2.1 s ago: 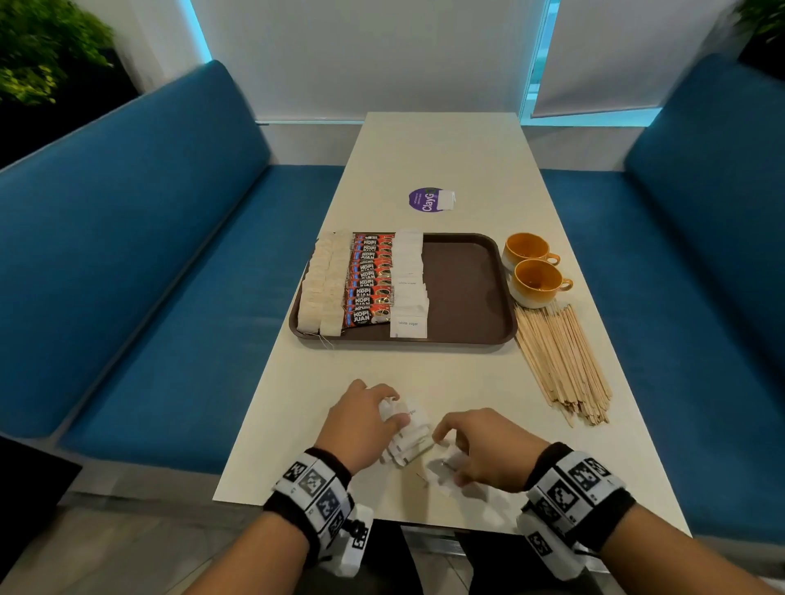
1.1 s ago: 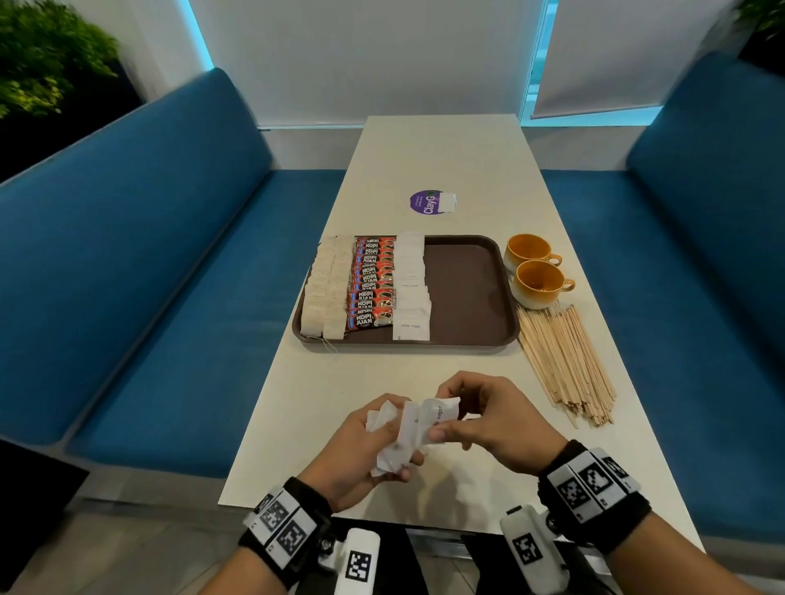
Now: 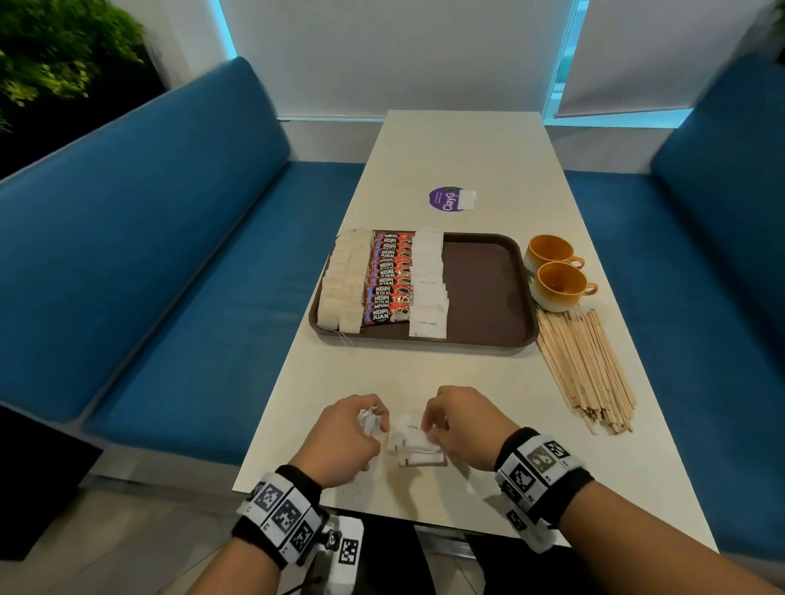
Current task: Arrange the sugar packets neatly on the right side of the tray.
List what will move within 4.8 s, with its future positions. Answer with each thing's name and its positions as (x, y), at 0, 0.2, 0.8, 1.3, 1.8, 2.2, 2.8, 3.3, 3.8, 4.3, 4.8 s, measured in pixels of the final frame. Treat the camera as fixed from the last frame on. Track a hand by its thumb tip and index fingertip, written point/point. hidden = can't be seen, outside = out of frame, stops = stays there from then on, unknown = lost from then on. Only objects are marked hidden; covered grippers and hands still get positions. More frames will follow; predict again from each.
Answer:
bunch of white sugar packets: (369, 421) (373, 420) (406, 425) (366, 418) (341, 429) (366, 431) (393, 427) (402, 420) (410, 422) (394, 422) (403, 417)
white sugar packet: hidden hidden hidden hidden hidden hidden hidden hidden hidden (459, 368) (413, 379)
left hand: (364, 445)/(385, 433) (378, 436)/(395, 426) (415, 441)/(413, 409) (390, 424)/(375, 416) (370, 416)/(353, 414) (389, 422)/(388, 404) (411, 418)/(406, 400) (423, 405)/(421, 371) (432, 441)/(434, 377) (426, 434)/(413, 407) (433, 404)/(435, 390)
right hand: (428, 430)/(424, 426) (410, 445)/(418, 405) (440, 423)/(439, 399) (425, 452)/(412, 402) (427, 457)/(417, 421) (432, 453)/(417, 428) (424, 392)/(446, 377) (422, 431)/(402, 408) (432, 396)/(434, 385) (469, 380)/(466, 362) (460, 419)/(421, 395)

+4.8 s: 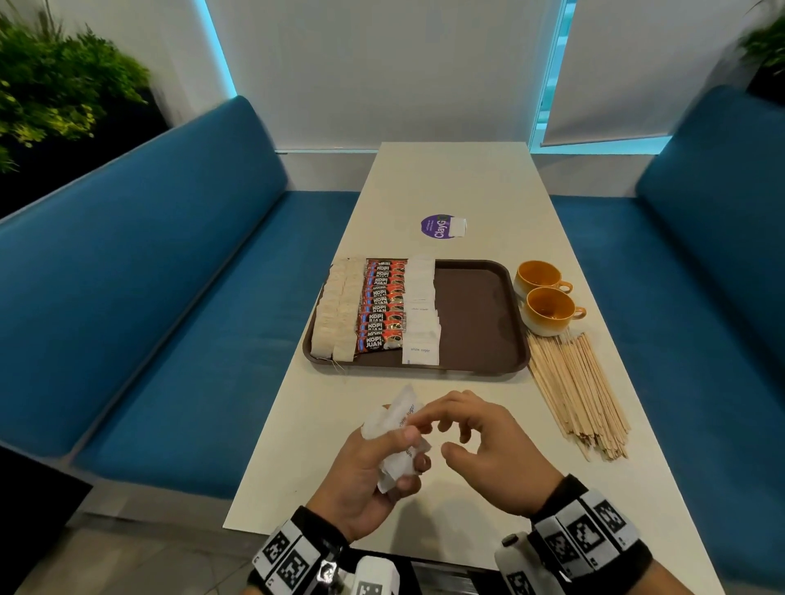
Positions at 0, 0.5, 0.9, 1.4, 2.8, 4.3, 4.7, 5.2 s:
bunch of white sugar packets: (394, 448) (394, 444) (400, 442) (397, 422) hidden hidden (381, 434) (386, 447)
white sugar packet: (404, 409) (433, 411) (438, 407) (439, 402) hidden (447, 265) stops
left hand: (423, 435)/(426, 419) (415, 411)/(423, 420) (424, 419)/(421, 424) (419, 396)/(417, 403) unknown
right hand: (451, 449)/(411, 426) (436, 421)/(436, 395) (448, 421)/(450, 393) (452, 414)/(455, 367) unknown

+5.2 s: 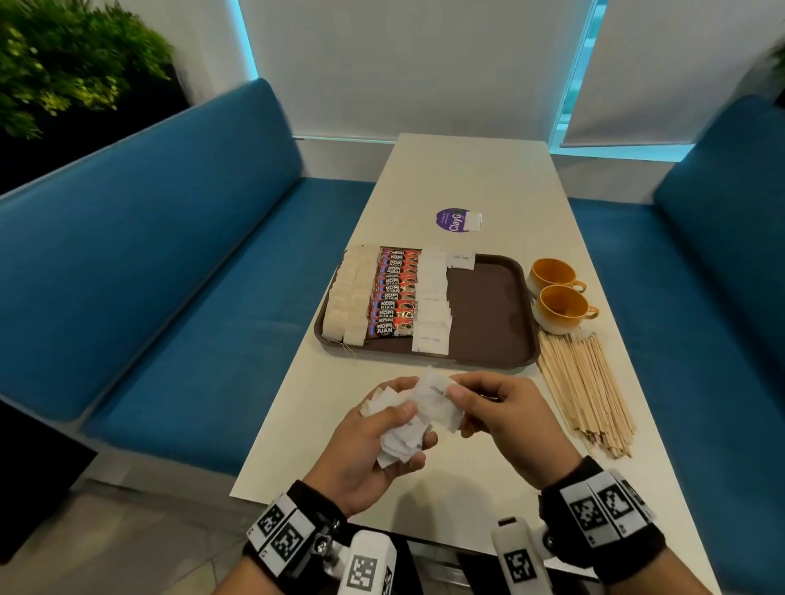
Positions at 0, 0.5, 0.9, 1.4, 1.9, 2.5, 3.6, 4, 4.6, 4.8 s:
bunch of white sugar packets: (396, 427) (405, 432) (400, 421) (398, 416) (416, 380) (411, 309) (405, 322) (407, 332) (412, 387) (411, 401)
white sugar packet: (438, 397) (447, 414) (440, 391) (440, 391) (453, 354) (471, 266) (460, 262) stops
white sugar packet: hidden hidden hidden hidden hidden hidden hidden hidden (437, 359) (459, 376)
left hand: (419, 408)/(421, 390) (427, 391)/(431, 406) (409, 376)/(418, 397) (434, 401)/(432, 391) (441, 360)/(436, 363) (435, 303)/(426, 296) (428, 330)/(428, 316) (421, 334)/(427, 310) (440, 371)/(441, 365) (433, 374)/(438, 374)
right hand: (451, 388)/(442, 386) (452, 400)/(452, 372) (462, 396)/(463, 387) (470, 407)/(463, 400) (468, 371)/(466, 350) (482, 270)/(481, 261) (470, 259)/(468, 256) (444, 301)/(441, 299) (459, 367)/(458, 372) (477, 374)/(488, 383)

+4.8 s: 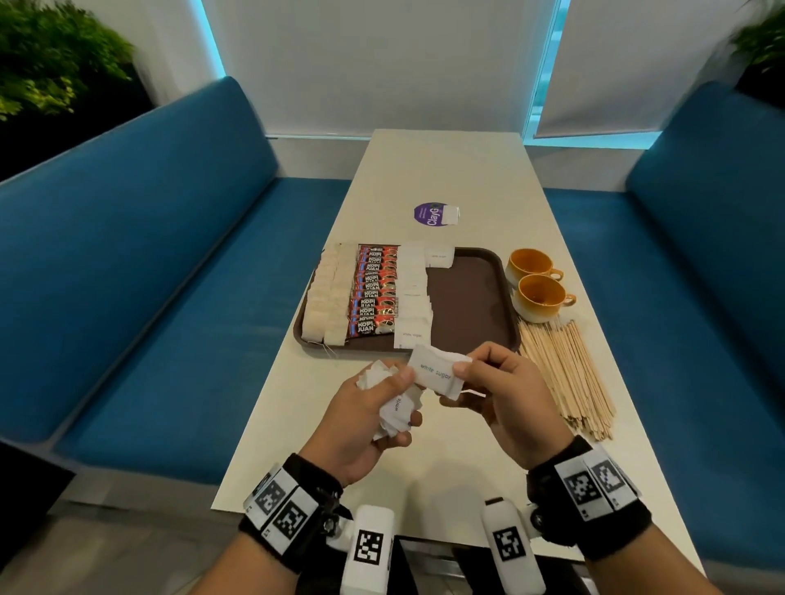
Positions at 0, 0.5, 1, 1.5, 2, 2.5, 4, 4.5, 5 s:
bunch of white sugar packets: (391, 399) (398, 395) (392, 383) (391, 347) (399, 312) (407, 315) (392, 334) (397, 331) (392, 387)
white sugar packet: (438, 371) (437, 374) (425, 354) (428, 332) (441, 270) (438, 266) stops
left hand: (412, 370)/(417, 369) (434, 371)/(428, 370) (409, 353)/(422, 356) (407, 323)/(409, 320) (419, 311)/(419, 295) (422, 316)/(422, 294) (414, 338)/(413, 315) (409, 338)/(418, 304) (413, 365)/(421, 347)
right hand: (456, 367)/(467, 375) (442, 367)/(437, 372) (450, 369)/(442, 348) (445, 341)/(443, 313) (454, 276)/(454, 266) (445, 273)/(446, 265) (433, 272)/(441, 268) (430, 287)/(430, 288) (445, 375)/(443, 371)

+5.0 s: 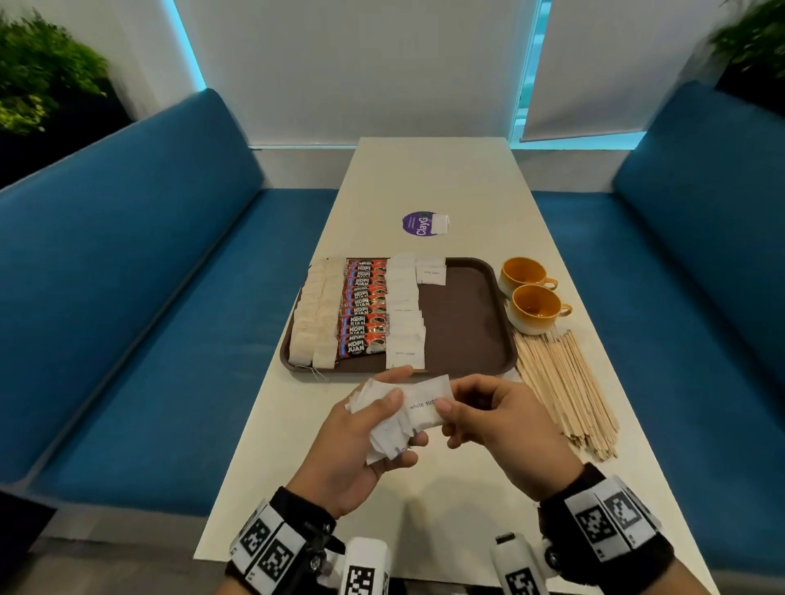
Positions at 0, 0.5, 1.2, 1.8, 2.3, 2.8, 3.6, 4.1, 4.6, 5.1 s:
bunch of white sugar packets: (384, 421) (399, 449) (385, 432) (384, 397) (366, 376) (363, 375) (362, 380) (381, 425) (386, 454) (380, 437)
white sugar packet: (426, 402) (443, 396) (444, 394) (433, 391) (448, 279) (429, 280) stops
white sugar packet: hidden hidden hidden hidden hidden hidden hidden (405, 393) (417, 417) (416, 404)
left hand: (406, 396)/(413, 375) (430, 420)/(426, 427) (422, 414)/(411, 424) (404, 366)/(406, 373) (384, 368)/(388, 354) (380, 369)/(384, 357) (379, 388)/(385, 343) (409, 416)/(414, 393) (385, 390)/(414, 422) (406, 412)/(411, 399)
right hand: (441, 405)/(437, 400) (466, 406)/(480, 399) (462, 412)/(462, 372) (450, 408)/(449, 373) (456, 287)/(457, 276) (435, 285)/(434, 279) (432, 299)/(429, 295) (429, 384)/(422, 374) (441, 426)/(442, 416) (444, 417)/(437, 398)

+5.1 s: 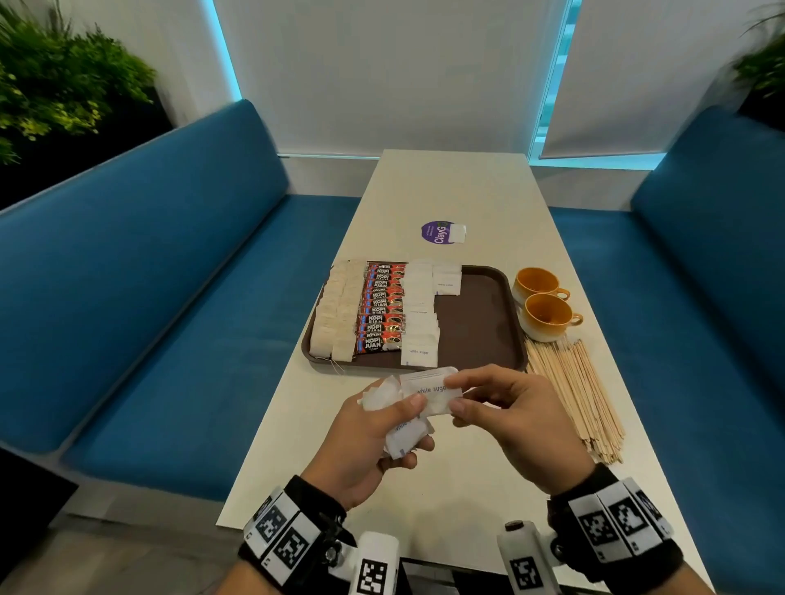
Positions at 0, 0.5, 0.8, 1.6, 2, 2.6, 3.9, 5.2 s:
bunch of white sugar packets: (396, 418) (385, 411) (395, 411) (373, 378) (375, 363) (375, 369) (389, 367) (397, 410)
white sugar packet: (430, 390) (432, 399) (438, 390) (454, 312) (448, 286) stops
left hand: (422, 396)/(426, 386) (409, 379)/(413, 386) (424, 385)/(422, 387) (403, 365)/(395, 361) (400, 354)/(397, 351) (400, 360)/(397, 358) (402, 375)/(412, 344) (429, 396)/(428, 390)
right hand: (456, 403)/(451, 385) (452, 410)/(448, 373) (461, 402)/(456, 373) (466, 315)/(465, 304) (456, 290)/(456, 280) (447, 284)/(436, 277) (435, 329)/(427, 318) (461, 393)/(459, 375)

